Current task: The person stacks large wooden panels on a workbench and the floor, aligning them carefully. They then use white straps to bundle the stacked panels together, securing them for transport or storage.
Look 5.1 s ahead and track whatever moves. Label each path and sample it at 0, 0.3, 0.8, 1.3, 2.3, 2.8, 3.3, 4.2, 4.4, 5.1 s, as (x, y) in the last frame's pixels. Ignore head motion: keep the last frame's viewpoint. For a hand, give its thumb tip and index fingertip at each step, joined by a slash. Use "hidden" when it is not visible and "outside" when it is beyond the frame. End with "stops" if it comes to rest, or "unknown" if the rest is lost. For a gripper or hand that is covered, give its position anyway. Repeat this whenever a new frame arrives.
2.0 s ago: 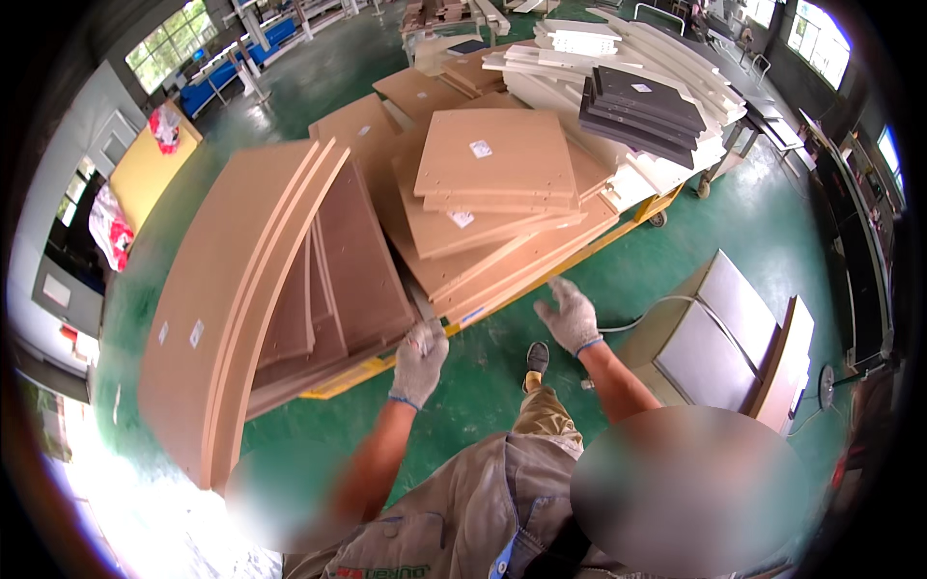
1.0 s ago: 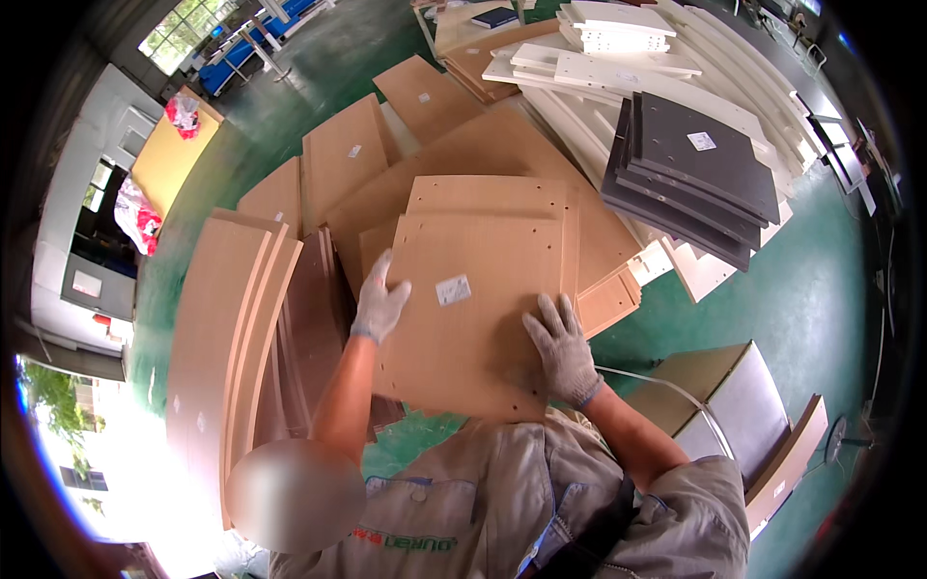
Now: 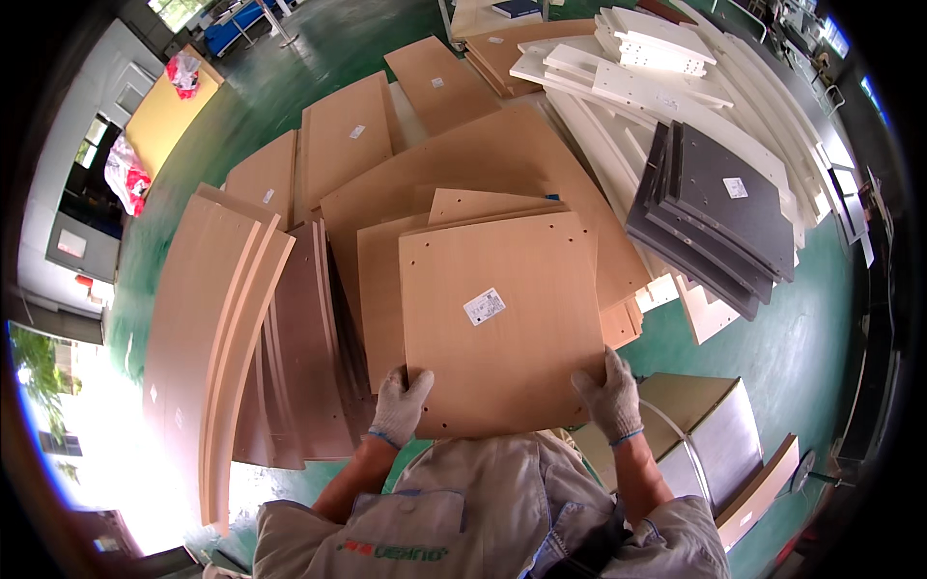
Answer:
stack of small square wooden panels: (500, 321) (487, 309) (497, 292) (482, 348) (468, 305) (478, 351) (484, 313) (473, 324) (471, 314) (533, 351)
left hand: (426, 378)/(424, 370) (470, 393)/(483, 391) (419, 303)/(395, 304) (432, 382)/(427, 363) (394, 317)/(386, 297) (408, 330)/(411, 323) (388, 312)/(386, 305) (392, 323)/(403, 317) (379, 320)/(396, 322) (476, 342)/(465, 320)
right hand: (584, 374)/(599, 344) (595, 358)/(598, 345) (588, 289)/(586, 281) (580, 356)/(582, 338) (584, 311)/(594, 280) (578, 323)/(579, 312) (542, 330)/(577, 297) (585, 345)/(578, 328) (569, 317)/(563, 302) (645, 410)/(634, 401)

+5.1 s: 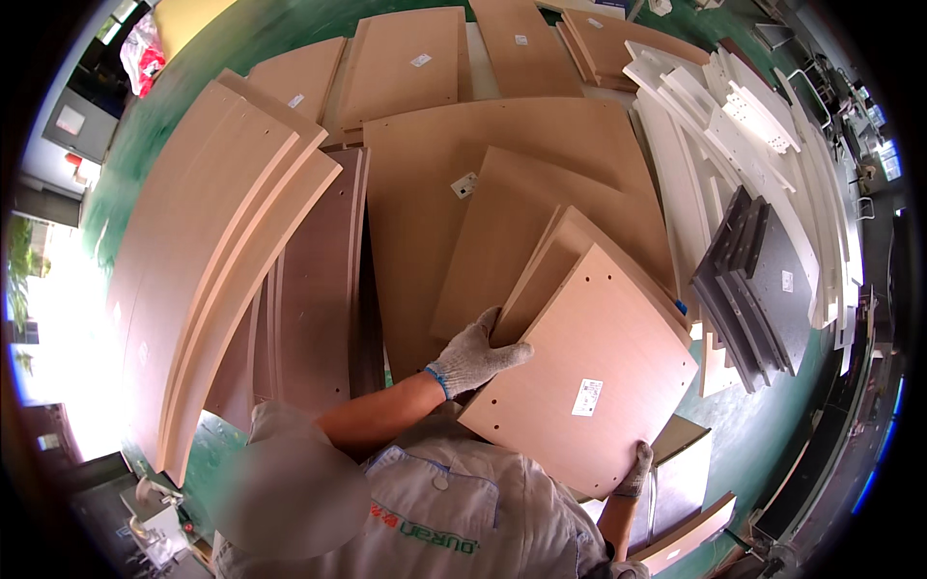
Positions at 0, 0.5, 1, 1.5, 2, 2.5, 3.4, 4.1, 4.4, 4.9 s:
stack of small square wooden panels: (582, 373) (559, 287) (576, 300) (595, 366) (628, 456) (628, 456) hidden hidden hidden hidden
left hand: (527, 348)/(507, 312) (509, 197)/(498, 151) (543, 288)/(542, 222) (563, 314)/(551, 252) (575, 336)/(591, 284) (490, 491)/(517, 473) (456, 517)/(461, 508) (453, 534)/(456, 525) (458, 542)/(457, 531) (451, 526)/(455, 516)
right hand: (643, 443)/(631, 431) (525, 401)/(511, 402) (531, 421)/(524, 416) (585, 450)/(578, 447) (565, 487)/(557, 489) (457, 539)/(456, 534) (363, 578)/(357, 569) (343, 525)/(338, 513) (341, 548)/(339, 539) (332, 527)/(325, 515)

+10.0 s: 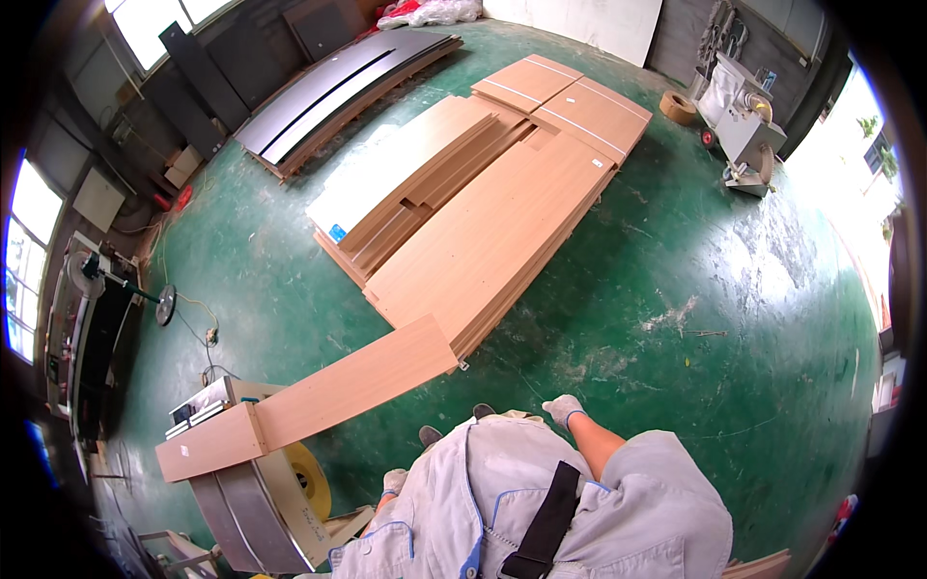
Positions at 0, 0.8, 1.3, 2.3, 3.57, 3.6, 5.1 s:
long narrow wooden plank: (346, 384) (346, 384) (346, 384) (346, 384) (332, 397) (326, 403) (360, 392)
short narrow wooden boards with white label: (210, 441) (210, 441) (210, 441) (210, 441) (220, 435) (217, 450) (237, 443)
left hand: (415, 467)/(410, 476) (409, 466)/(409, 474) (408, 465)/(409, 475) (419, 466)/(417, 471) (268, 441)/(288, 432) (267, 444)/(285, 432) (284, 444)/(307, 441)
right hand: (544, 403)/(553, 411) (548, 408)/(549, 409) (544, 403)/(549, 408) (555, 407)/(559, 405) (324, 382)/(334, 364) (321, 385)/(331, 367) (292, 394)/(314, 396)

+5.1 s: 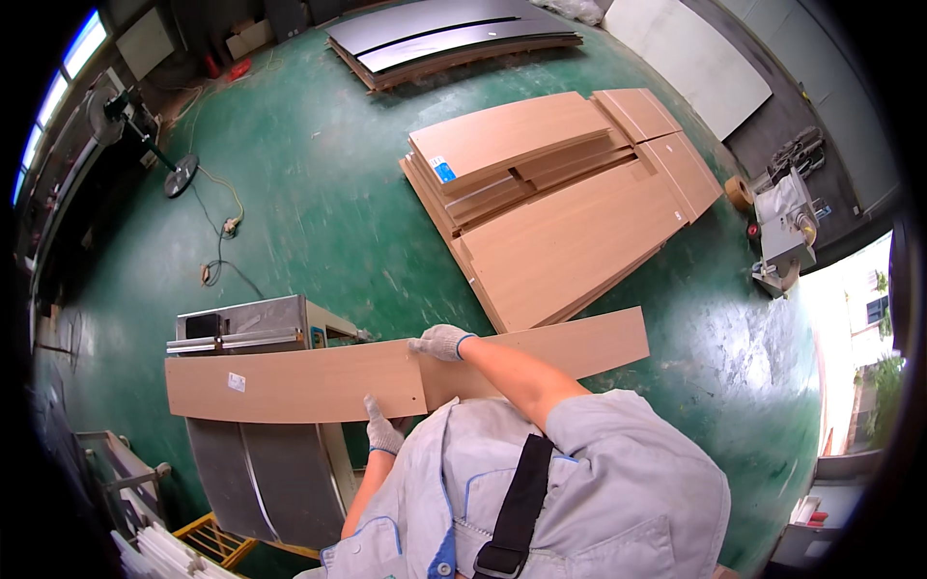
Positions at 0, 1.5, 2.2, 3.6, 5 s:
long narrow wooden plank: (507, 362) (368, 350) (376, 391) (467, 410) (467, 410)
short narrow wooden boards with white label: (290, 385) (201, 393) stops
left hand: (364, 399)/(383, 396) (397, 475)/(405, 478) (553, 459)/(558, 455) (719, 434)/(716, 432) (695, 566)/(698, 563)
right hand: (410, 344)/(425, 350) (387, 334)/(396, 321) (419, 393)/(391, 383) (642, 476)/(630, 476) (672, 555)/(667, 548)

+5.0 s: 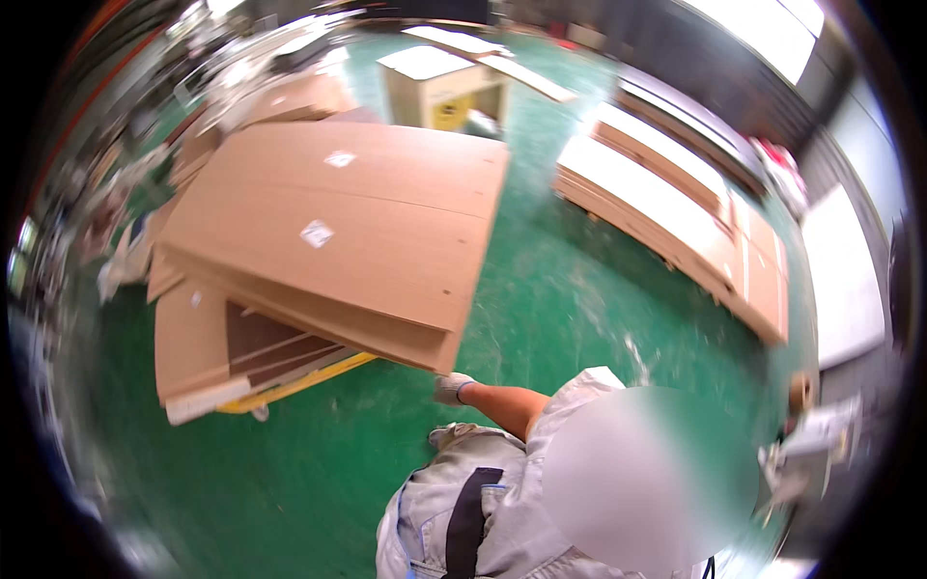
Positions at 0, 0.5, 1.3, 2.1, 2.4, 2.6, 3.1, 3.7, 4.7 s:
left hand: (389, 521)/(396, 526) (310, 507)/(313, 513) outside outside outside outside (310, 574)/outside (346, 559)/(344, 560) (427, 468)/(420, 468)
right hand: (432, 399)/(441, 395) (524, 498)/(512, 488) unknown

